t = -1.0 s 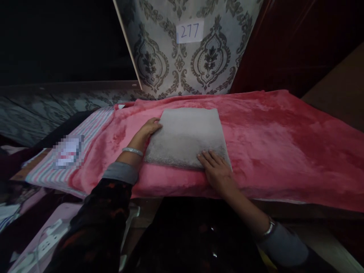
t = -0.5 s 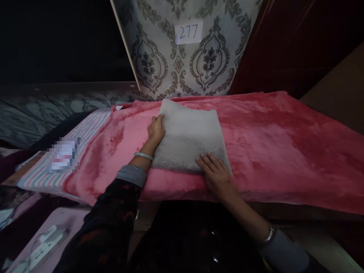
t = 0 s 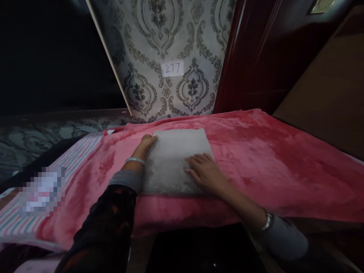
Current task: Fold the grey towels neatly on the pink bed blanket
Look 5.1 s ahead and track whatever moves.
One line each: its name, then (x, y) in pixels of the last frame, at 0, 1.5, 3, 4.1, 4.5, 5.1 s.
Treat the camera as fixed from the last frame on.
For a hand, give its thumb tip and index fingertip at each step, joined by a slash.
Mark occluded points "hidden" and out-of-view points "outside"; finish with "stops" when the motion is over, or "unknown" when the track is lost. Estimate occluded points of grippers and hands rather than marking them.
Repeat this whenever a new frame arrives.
left hand: (157, 137)/(155, 136) (157, 137)/(158, 130) (175, 191)/(186, 178) (144, 175)/(141, 165) (145, 173)/(143, 163) (187, 182)/(183, 166)
right hand: (186, 169)/(184, 160) (181, 148)/(182, 140) (215, 190)/(212, 166) (224, 176)/(217, 169) (217, 181)/(216, 165) (192, 182)/(189, 166)

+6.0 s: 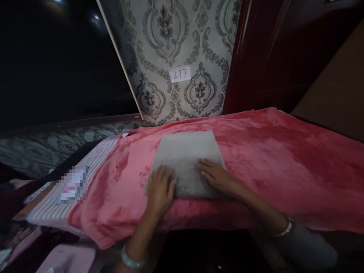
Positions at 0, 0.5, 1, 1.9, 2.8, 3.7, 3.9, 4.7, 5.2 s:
left hand: (174, 181)/(173, 171) (195, 201)/(200, 189) (215, 206)/(219, 189) (193, 200)/(198, 188) (185, 204)/(188, 192) (175, 207)/(175, 193) (175, 203)/(172, 186) (174, 204)/(171, 185) (168, 196)/(170, 181)
right hand: (199, 175)/(192, 166) (198, 161)/(193, 151) (197, 159)/(192, 149) (188, 167)/(180, 161) (177, 157)/(171, 152) (162, 160)/(159, 153) (164, 164)/(160, 157) (171, 155)/(167, 150) (212, 175)/(206, 163)

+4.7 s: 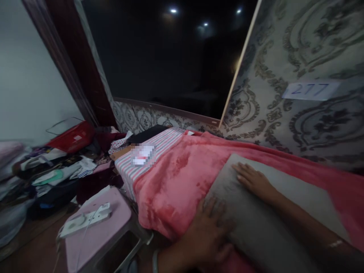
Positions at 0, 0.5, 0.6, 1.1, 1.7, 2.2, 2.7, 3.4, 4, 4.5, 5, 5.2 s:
left hand: (232, 250)/(236, 223) (226, 231)/(234, 215) (234, 231)/(237, 214) outside/(304, 264) outside outside/(301, 256) (241, 203)/(246, 187) (235, 197)/(235, 179) (278, 241)/(283, 216) (274, 239)/(282, 218) (269, 236)/(283, 218) (268, 236)/(281, 218)
right hand: (237, 178)/(232, 168) (317, 264)/(304, 232) outside/(337, 251) outside outside/(288, 255) outside/(269, 250) outside/(255, 250) (286, 256)/(277, 224) (307, 251)/(302, 224) (295, 222)/(288, 200) (308, 191)/(308, 182) (294, 190)/(289, 177)

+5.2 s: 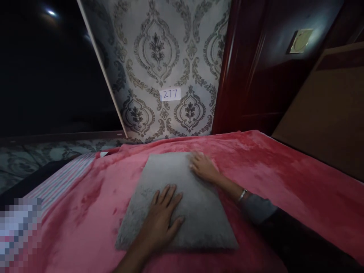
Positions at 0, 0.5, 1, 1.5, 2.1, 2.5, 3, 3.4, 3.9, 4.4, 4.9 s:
left hand: (180, 217)/(184, 196) (178, 218)/(181, 199) (178, 220)/(181, 201) (177, 214)/(177, 195) (178, 210)/(173, 188) (147, 202)/(144, 186) (158, 221)/(158, 202) (134, 216)/(134, 205) (135, 217)/(130, 200) stops
right hand: (189, 167)/(186, 159) (185, 162)/(183, 155) (169, 167)/(166, 160) (173, 187)/(169, 177) (188, 210)/(187, 190) (190, 209)/(188, 191) (203, 229)/(197, 206) (225, 222)/(220, 200) (228, 223)/(215, 209) (223, 225)/(214, 205) (223, 229)/(216, 208)

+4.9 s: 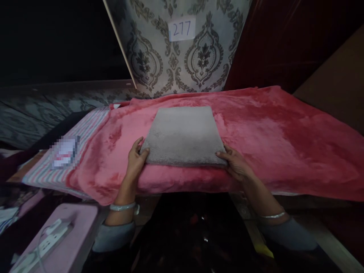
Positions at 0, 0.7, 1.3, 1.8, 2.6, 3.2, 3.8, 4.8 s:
left hand: (149, 149)/(143, 137) (162, 152)/(162, 143) (192, 171)/(192, 153) (174, 167)/(171, 148) (180, 153)/(179, 138) (172, 154)/(172, 145) (190, 169)/(193, 157) (185, 165)/(193, 159)
right hand: (215, 154)/(213, 144) (226, 150)/(223, 138) (200, 168)/(196, 151) (199, 167)/(195, 152) (198, 151)/(197, 138) (224, 149)/(223, 137) (225, 152)/(223, 140) (210, 163)/(208, 165)

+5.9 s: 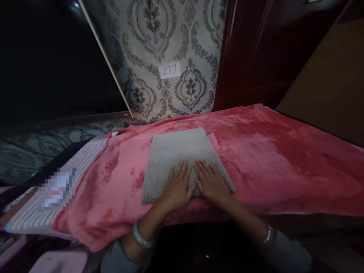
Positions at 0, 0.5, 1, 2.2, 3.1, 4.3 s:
left hand: (194, 185)/(191, 167) (167, 172)/(163, 159) (179, 170)/(178, 156) (178, 155)/(173, 145) (179, 186)/(178, 170) (182, 196)/(188, 186)
right hand: (197, 179)/(192, 164) (208, 172)/(207, 158) (186, 167)/(181, 157) (187, 152)/(185, 143) (198, 180)/(194, 166) (233, 181)/(226, 168)

